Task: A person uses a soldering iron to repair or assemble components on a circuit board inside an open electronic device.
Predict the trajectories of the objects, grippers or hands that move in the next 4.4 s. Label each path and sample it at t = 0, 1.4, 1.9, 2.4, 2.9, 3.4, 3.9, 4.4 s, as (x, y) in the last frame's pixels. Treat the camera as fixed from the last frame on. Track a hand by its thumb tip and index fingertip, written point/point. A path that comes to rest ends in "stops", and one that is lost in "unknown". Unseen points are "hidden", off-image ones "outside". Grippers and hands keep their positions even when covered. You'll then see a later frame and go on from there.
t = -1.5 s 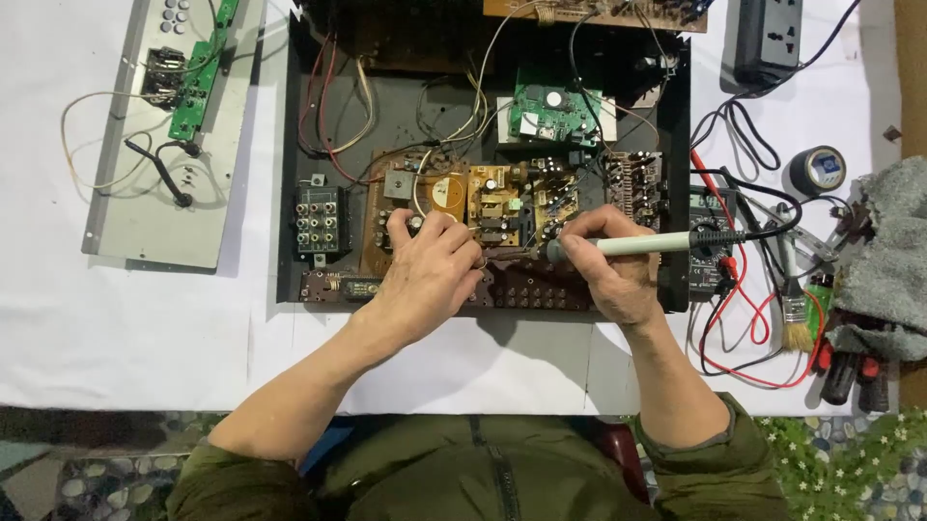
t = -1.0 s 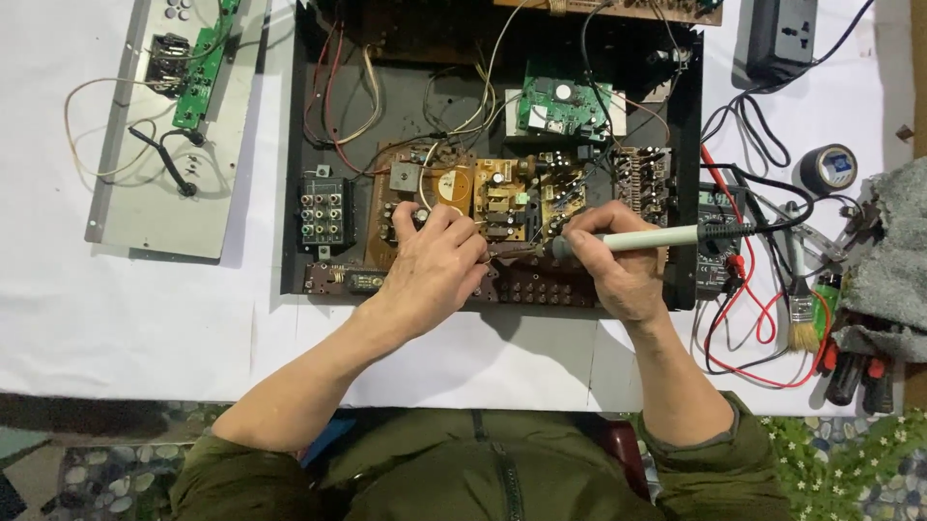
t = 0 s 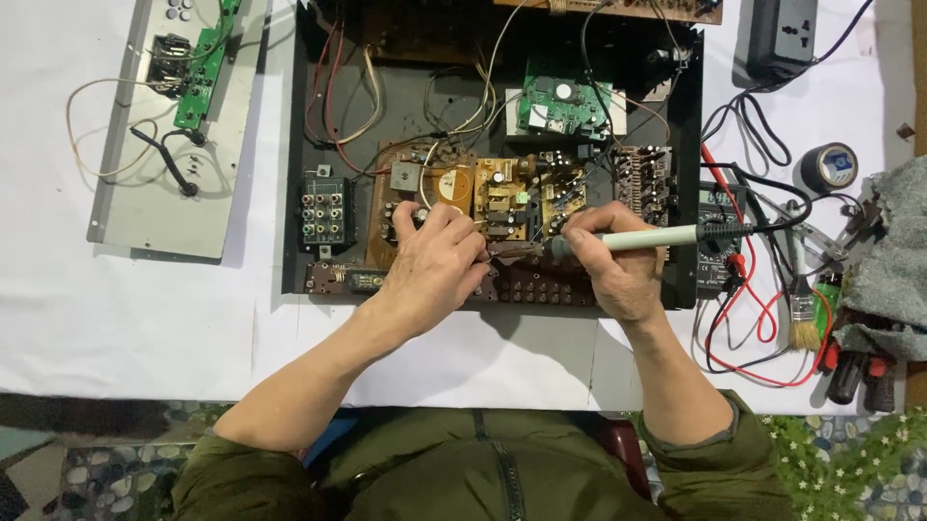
left hand: (483, 267)/(473, 263) (481, 267)/(473, 262) (481, 268)/(472, 263) (481, 267)/(473, 263) (482, 267)/(474, 262) (481, 268)/(473, 263) (484, 263)/(471, 255) (445, 228)/(439, 223)
right hand: (568, 224)/(570, 235) (573, 224)/(574, 238) (570, 226)/(574, 236) (569, 225)/(571, 238) (570, 226)/(571, 237) (574, 224)/(575, 236) (575, 222)/(577, 238) (559, 220)/(558, 221)

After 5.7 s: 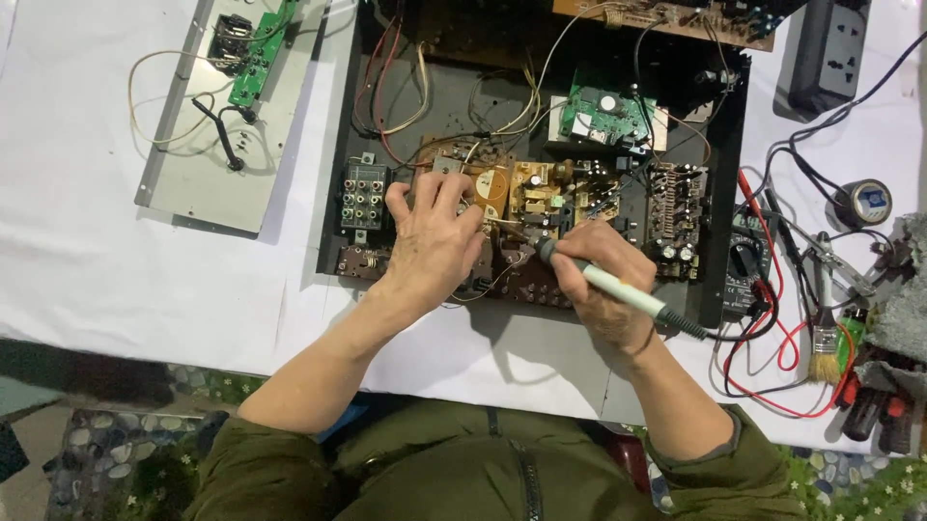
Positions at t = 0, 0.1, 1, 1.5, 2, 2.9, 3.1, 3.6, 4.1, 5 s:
white-handled soldering iron: (601, 281) (599, 283) (583, 299) (586, 296) stops
right hand: (550, 251)/(553, 249) (547, 251)/(551, 246) (539, 265)/(542, 264) (540, 261)/(541, 264) (542, 264)/(545, 262) (542, 262)/(544, 261) (542, 263)/(545, 262) (542, 260)/(540, 258) (541, 262)/(542, 258) (541, 264)/(544, 265)

